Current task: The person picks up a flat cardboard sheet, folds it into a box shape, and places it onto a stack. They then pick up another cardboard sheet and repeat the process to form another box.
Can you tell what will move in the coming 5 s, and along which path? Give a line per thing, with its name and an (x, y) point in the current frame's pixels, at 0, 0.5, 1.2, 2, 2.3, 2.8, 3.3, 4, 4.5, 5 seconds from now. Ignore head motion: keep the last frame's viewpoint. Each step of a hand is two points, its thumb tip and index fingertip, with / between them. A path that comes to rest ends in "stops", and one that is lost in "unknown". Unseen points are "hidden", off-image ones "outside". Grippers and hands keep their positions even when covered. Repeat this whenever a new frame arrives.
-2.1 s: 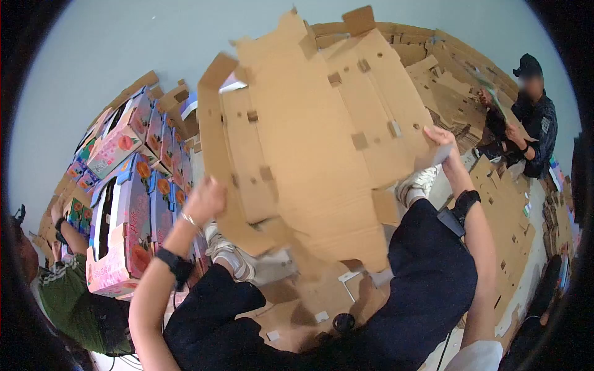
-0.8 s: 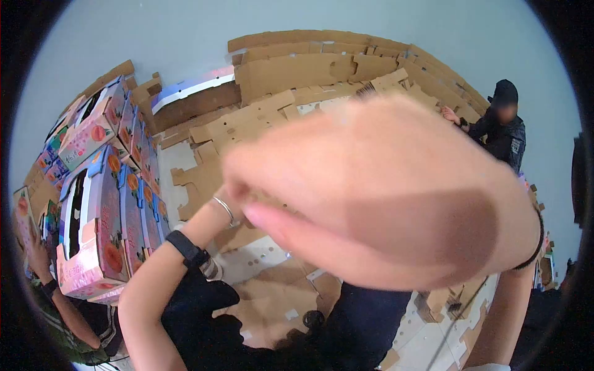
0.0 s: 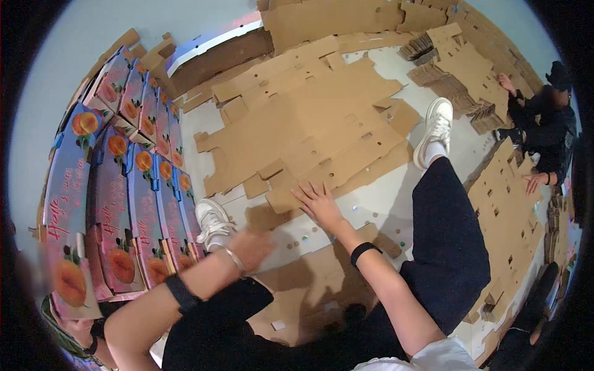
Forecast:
flat brown die-cut cardboard sheet: (304, 133) (314, 138) (316, 137) (314, 136) (324, 137) (329, 142) (306, 134) stops
peach carton with blue and orange flaps: (70, 209) (70, 209) (70, 209) (70, 209) (70, 209) (70, 209) (70, 209) (70, 209) (72, 212) (59, 152)
left hand: (263, 253)/(264, 249) (282, 279)/(295, 266) (285, 279)/(296, 268) (271, 272)/(284, 258) (275, 268)/(288, 255) (275, 262)/(284, 254) (273, 262)/(283, 252) (243, 189)/(252, 163) (49, 232)/(60, 246) (59, 229)/(43, 221)
right hand: (302, 207)/(293, 188) (281, 207)/(272, 196) (275, 217)/(264, 202) (387, 153)/(391, 154) (399, 154)/(395, 158) (402, 161)/(396, 165) (388, 174)/(384, 181) (305, 221)/(313, 232) (255, 261)/(259, 262) (226, 207)/(224, 155)

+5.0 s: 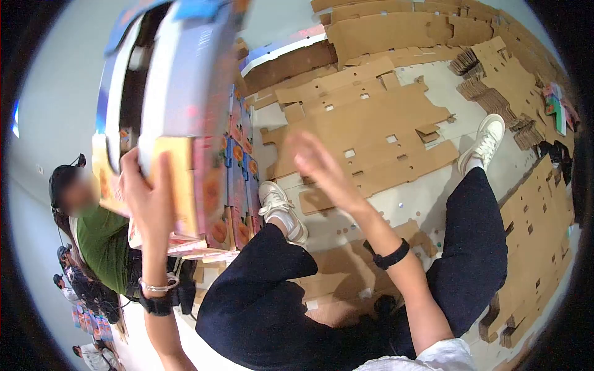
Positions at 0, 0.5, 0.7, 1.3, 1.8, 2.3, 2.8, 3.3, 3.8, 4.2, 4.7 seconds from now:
peach carton with blue and orange flaps: (162, 111) (351, 137) (359, 167) (350, 169) (349, 152) (332, 144) (351, 128) (410, 149) (446, 161) (463, 137) hidden
left hand: (159, 158)/(140, 152) (360, 197)/(350, 175) (325, 183)/(320, 148) (303, 151)/(297, 144) (290, 130)/(278, 111) (265, 102)/(255, 88) (215, 79)/(211, 63) (126, 100)/(125, 63) (104, 179)/(70, 107) (77, 106)/(74, 54) (250, 110)/(176, 14)
right hand: (298, 161)/(299, 131) (412, 126)/(422, 118) (407, 148)/(417, 130) (407, 141)/(409, 120) (434, 135)/(441, 120) (420, 104)/(430, 119) (467, 65)/(468, 70) unknown

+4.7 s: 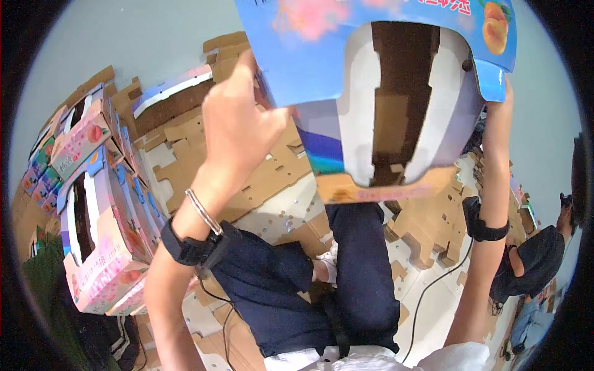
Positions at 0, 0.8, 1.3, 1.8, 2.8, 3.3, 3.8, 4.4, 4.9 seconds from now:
peach carton with blue and orange flaps: (394, 97) (333, 72) (316, 81) (309, 85) (296, 158) (286, 233) (277, 230) (277, 227) (281, 215)
left hand: (284, 94)/(267, 51) (213, 44)/(206, 28) (224, 87)/(213, 70) (190, 86)/(180, 76) (226, 123)/(220, 121) (240, 236)/(234, 231) (262, 271)/(260, 276) (257, 266)/(255, 279) (254, 265)/(255, 283)
right hand: (490, 70)/(482, 58) (436, 22)/(425, 16) (401, 33)/(393, 31) outside (351, 94)/(348, 94) (305, 180)/(314, 192) (284, 176)/(290, 174) (310, 181)/(308, 181) (332, 209)/(339, 221)

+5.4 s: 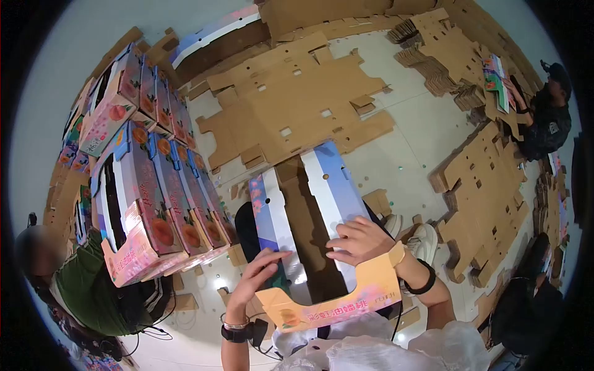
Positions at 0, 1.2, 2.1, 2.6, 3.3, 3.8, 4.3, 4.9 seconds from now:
peach carton with blue and orange flaps: (311, 227) (326, 214) (289, 107) stops
peach carton with blue and pink flaps: (128, 206) (128, 206) (128, 206) (128, 206) (128, 206) (126, 200) (127, 198) (157, 231)
left hand: (279, 268)/(288, 257) (244, 296)/(223, 273) (260, 227)/(267, 206) (271, 276)/(273, 263) (275, 278)/(277, 266) (123, 225)/(123, 227) (133, 232)/(134, 246) (233, 293)/(220, 296)
right hand: (333, 254)/(333, 247) (425, 223)/(424, 210) (290, 155)/(288, 157) (306, 141)/(305, 143) (319, 160)/(318, 166) (314, 203)/(312, 199) (316, 203)/(315, 199) (316, 206)/(315, 205)

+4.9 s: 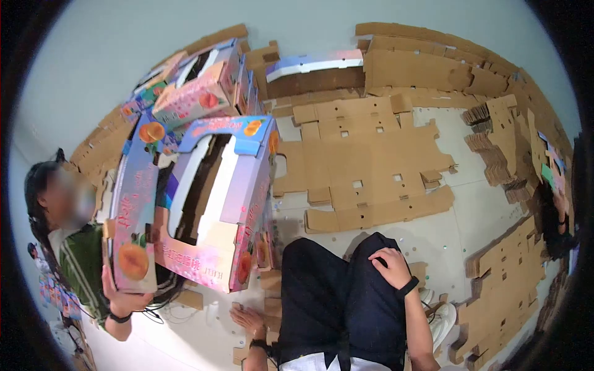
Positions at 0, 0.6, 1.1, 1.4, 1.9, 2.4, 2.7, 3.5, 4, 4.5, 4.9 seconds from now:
peach carton with blue and orange flaps: (133, 204) (133, 204) (133, 204) (133, 204) (133, 204) (178, 179) (180, 183) (316, 278) (323, 306) (308, 315) (321, 306)
right hand: (374, 262)/(372, 261) (309, 261)/(303, 253) (303, 281)/(298, 278) (339, 300)/(334, 297) (323, 315)/(318, 312) (328, 332)/(320, 327) (333, 335)/(325, 328) (396, 276)/(377, 265) (404, 295)/(394, 259) (371, 276)/(372, 262) (428, 253)/(433, 228)

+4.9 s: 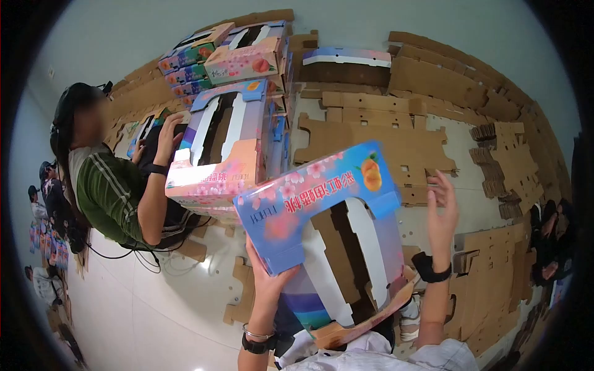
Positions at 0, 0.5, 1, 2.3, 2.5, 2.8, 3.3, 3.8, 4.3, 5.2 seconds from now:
peach carton with blue and orange flaps: (334, 246) (349, 243) (342, 240) (283, 229) (293, 223) (294, 223) (296, 225) (306, 214) (307, 211) (376, 225)
left hand: (296, 267)/(257, 234) (338, 255)/(279, 219) (329, 251)/(274, 212) (245, 278)/(225, 249) (264, 255)/(220, 228) (286, 239)/(228, 207) (286, 236)/(232, 204) (292, 251)/(230, 207) (272, 242)/(219, 198) (277, 245)/(279, 242)
right hand: (428, 197)/(432, 178) (338, 234)/(310, 222) (320, 232)/(304, 218) (367, 248)/(369, 244) (368, 248)/(370, 240) (311, 304)/(321, 292) (316, 314)/(330, 313) (357, 261)/(378, 217) (384, 241)/(384, 227) (454, 259)/(449, 255)

